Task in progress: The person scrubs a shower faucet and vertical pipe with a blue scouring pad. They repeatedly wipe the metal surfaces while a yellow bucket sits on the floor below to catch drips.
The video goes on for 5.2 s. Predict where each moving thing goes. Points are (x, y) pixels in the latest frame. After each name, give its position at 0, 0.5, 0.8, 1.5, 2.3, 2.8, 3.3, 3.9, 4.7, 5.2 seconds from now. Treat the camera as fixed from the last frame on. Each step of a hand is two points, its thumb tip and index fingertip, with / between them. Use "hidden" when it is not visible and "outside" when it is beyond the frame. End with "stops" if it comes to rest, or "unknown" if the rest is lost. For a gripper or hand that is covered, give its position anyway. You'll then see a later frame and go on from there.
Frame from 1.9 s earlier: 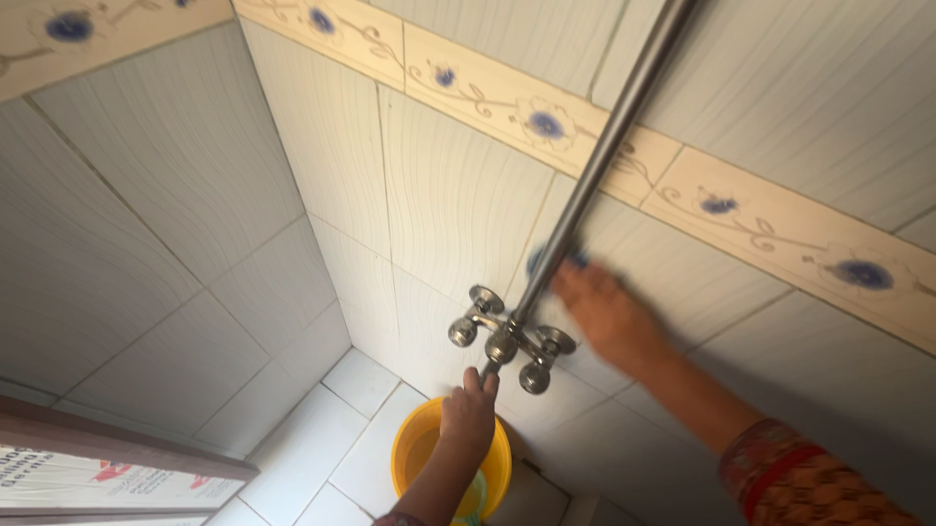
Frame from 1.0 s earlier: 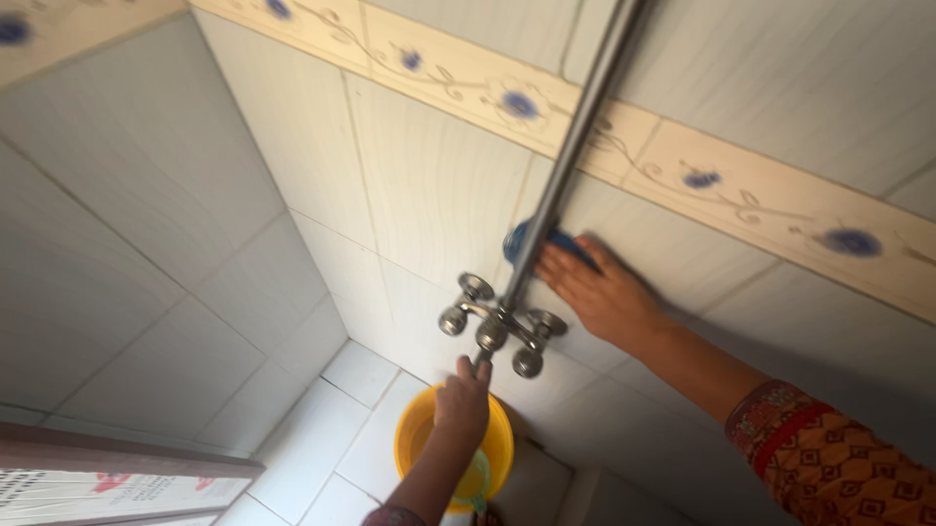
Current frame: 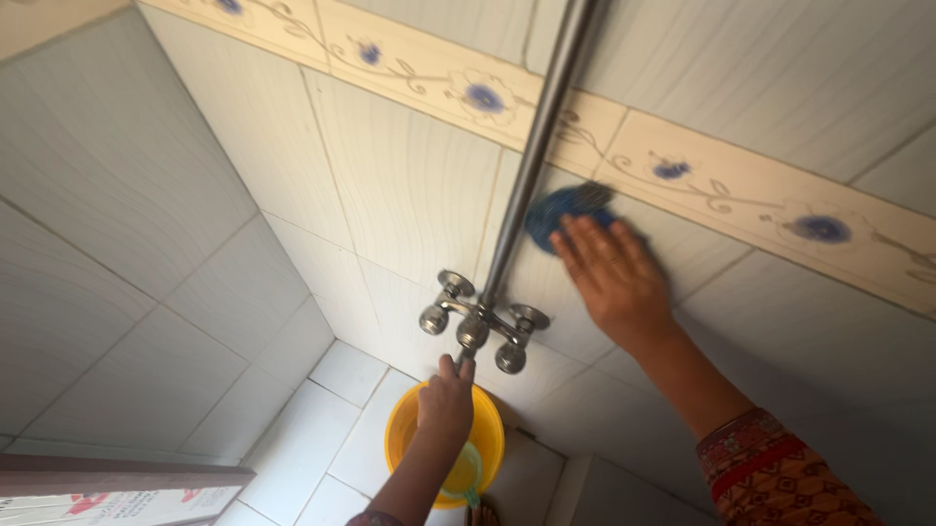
blue scouring pad: (570, 219) (589, 273) (557, 326) (502, 338) (520, 370) (526, 343) (513, 374) (511, 374) (513, 371) (525, 345)
left hand: (459, 397)/(465, 368) (458, 397)/(464, 368) (458, 396)/(465, 367) (458, 399)/(468, 365) (478, 391)/(454, 371) (477, 389)/(453, 367) stops
right hand: (584, 274)/(563, 251) (587, 307)/(577, 283) (552, 346)/(550, 316) (525, 338)/(510, 326) (515, 344)/(513, 353) (497, 345)/(507, 348) (515, 339)/(499, 348) (516, 338)/(501, 336) (512, 340)/(502, 336) (497, 341)/(511, 340)

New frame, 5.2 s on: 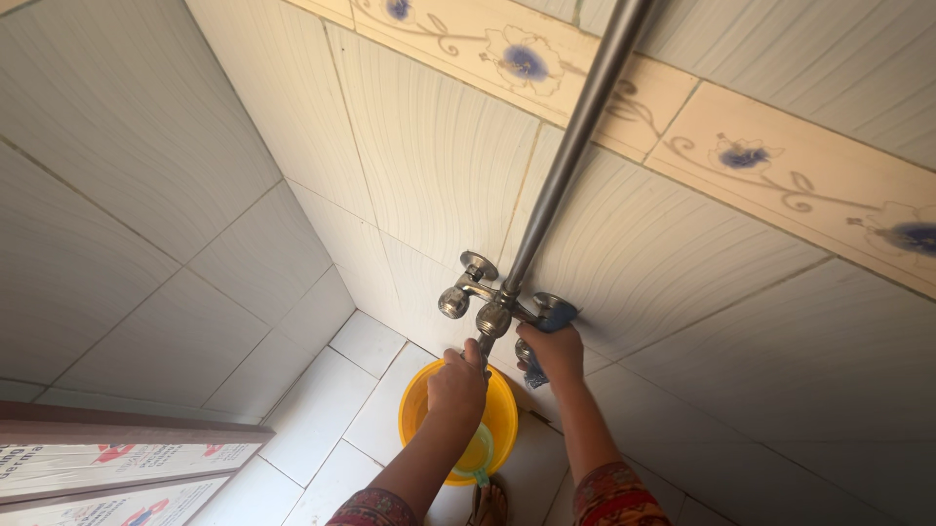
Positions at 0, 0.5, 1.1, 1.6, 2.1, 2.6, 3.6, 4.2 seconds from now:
blue scouring pad: (547, 335) (545, 339) (528, 363) (542, 358) (529, 395) (488, 362) (501, 320) (483, 357)
left hand: (486, 376)/(466, 344) (484, 374)/(466, 350) (484, 376)/(465, 349) (479, 377)/(464, 348) (479, 374)/(460, 346) (468, 364)/(458, 348) (465, 363)/(456, 353) (467, 369)/(455, 361)
right hand: (517, 328)/(532, 328) (517, 333)/(533, 337) (535, 327)/(518, 340) (512, 339)/(524, 350) (555, 363)/(526, 373) (499, 344)/(488, 332) (488, 323)/(517, 302) (483, 326)/(486, 327)

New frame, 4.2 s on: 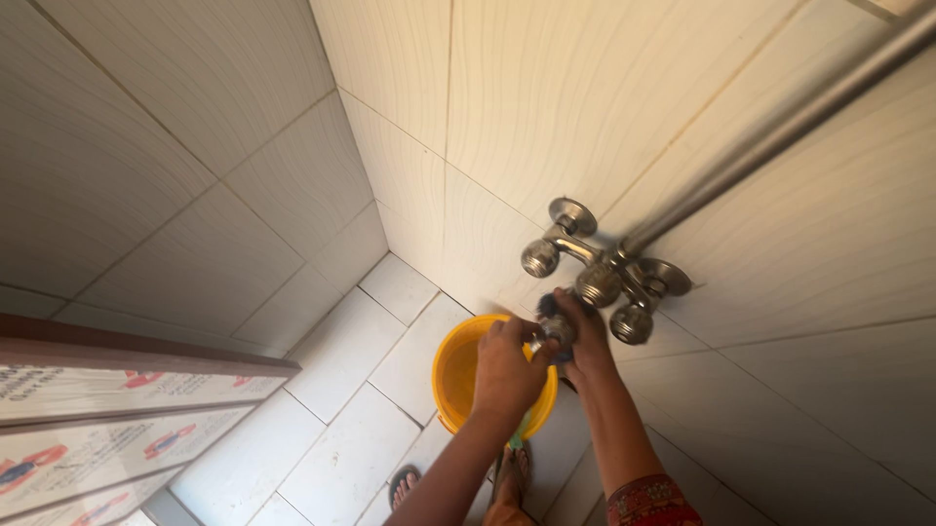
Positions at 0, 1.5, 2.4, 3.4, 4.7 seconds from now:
blue scouring pad: (557, 324) (744, 247) hidden hidden hidden
left hand: (552, 341)/(534, 329) (575, 356)/(575, 334) (895, 183)/(867, 144) (845, 185)/(825, 91) unknown
right hand: (563, 290)/(562, 291) (721, 244)/(748, 222) unknown

